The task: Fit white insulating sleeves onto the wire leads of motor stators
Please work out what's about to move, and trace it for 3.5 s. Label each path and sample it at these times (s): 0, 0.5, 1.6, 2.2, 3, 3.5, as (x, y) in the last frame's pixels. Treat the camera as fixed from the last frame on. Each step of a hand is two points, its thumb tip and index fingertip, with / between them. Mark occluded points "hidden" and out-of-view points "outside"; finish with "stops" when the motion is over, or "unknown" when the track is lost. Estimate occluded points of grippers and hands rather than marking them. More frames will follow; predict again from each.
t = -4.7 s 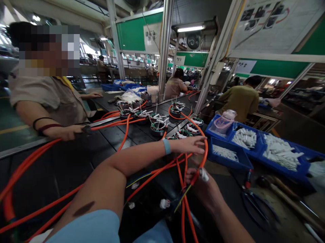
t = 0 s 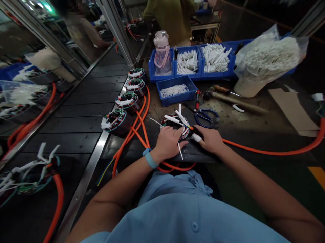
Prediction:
left hand: (186, 143)/(185, 129) (186, 138)/(185, 129) (182, 139)/(181, 133) (184, 138)/(182, 133) (177, 135)/(177, 133) (179, 138)/(178, 137)
right hand: (194, 136)/(193, 127) (194, 136)/(193, 127) (201, 129)/(199, 127) (195, 134)/(188, 133) (183, 129)/(180, 131) (183, 140)/(178, 138)

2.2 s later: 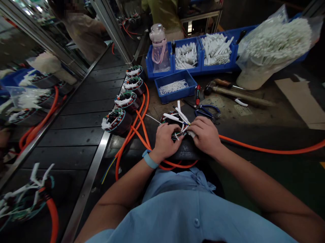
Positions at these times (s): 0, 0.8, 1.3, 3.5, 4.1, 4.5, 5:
white cable tie: hidden hidden hidden (276, 53) (203, 125) stops
left hand: (183, 137)/(181, 131) (177, 134)/(176, 131) (178, 136)/(177, 135) (177, 136)/(177, 135) (175, 137)/(176, 134) (176, 138)/(176, 136) (176, 138)/(176, 137)
right hand: (194, 132)/(187, 131) (182, 127)/(179, 129) (182, 138)/(178, 136) (290, 52)/(295, 39) (187, 143)/(178, 134) stops

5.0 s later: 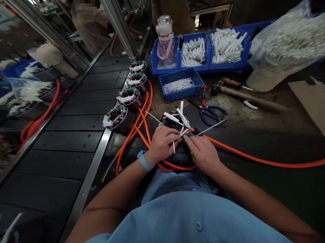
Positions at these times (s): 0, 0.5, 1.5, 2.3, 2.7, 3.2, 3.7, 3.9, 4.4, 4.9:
white cable tie: (211, 128) (211, 133) hidden (192, 152) (191, 151) (190, 146) (188, 140) (189, 140) (186, 144) (188, 142)
left hand: (180, 140)/(181, 139) (180, 140)/(181, 138) (180, 140)/(181, 138) (171, 135)/(177, 129) (173, 142)/(176, 131) (182, 132)/(186, 132) (177, 134)/(186, 135) (179, 134)/(186, 136) (186, 144)/(191, 143) (181, 140)/(181, 131)
right hand: (190, 146)/(183, 137) (189, 139)/(183, 134) (190, 135)/(185, 136) (213, 183)/(205, 182) (212, 184)/(206, 182) (187, 146)/(183, 145) (185, 144)/(191, 138) (184, 144)/(190, 139) (185, 147)/(190, 145) (196, 142)/(191, 141)

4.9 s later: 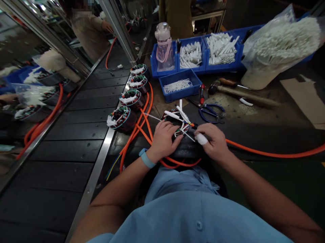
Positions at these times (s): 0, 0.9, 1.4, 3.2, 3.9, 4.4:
motor stator with orange cable: (176, 125) (174, 125) (174, 124) (180, 128) (176, 129) (180, 134)
left hand: (182, 136)/(181, 127) (181, 134)/(181, 130) (180, 134)/(181, 131) (198, 140)/(184, 132) (157, 131)/(167, 117) (180, 144)/(182, 133)
right hand: (196, 137)/(192, 136) (187, 127)/(186, 128) (183, 132)/(181, 129) (269, 100)/(267, 91) (216, 119)/(208, 110) (192, 145)/(185, 132)

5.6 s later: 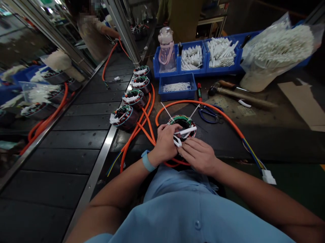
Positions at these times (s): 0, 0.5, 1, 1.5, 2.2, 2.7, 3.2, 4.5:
left hand: (178, 143)/(182, 129) (177, 143)/(180, 127) (183, 140)/(182, 128) (187, 148)/(182, 131) (188, 146)/(181, 139) (182, 139)/(184, 129) (186, 143)/(185, 133) (184, 139)/(182, 134)
right hand: (183, 154)/(178, 149) (185, 152)/(179, 148) (192, 132)/(187, 131) (197, 134)/(187, 133) (192, 129)/(189, 130) (194, 144)/(187, 133) (196, 138)/(188, 135) unknown

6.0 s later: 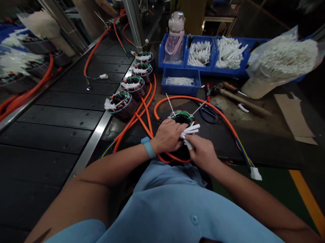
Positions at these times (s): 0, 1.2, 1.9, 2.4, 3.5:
white cable tie: (199, 108) (199, 108) (199, 108) (194, 112) (200, 113)
white insulating sleeve: (191, 132) (182, 136) (184, 139) stops
left hand: (184, 140)/(186, 128) (183, 141)/(178, 135) (187, 142)/(187, 134) (187, 140)/(187, 135) (191, 134)/(187, 134)
right hand: (190, 146)/(182, 140) (191, 133)/(186, 135) (199, 128)/(195, 127) (197, 124)/(197, 128) (196, 128)/(193, 131)

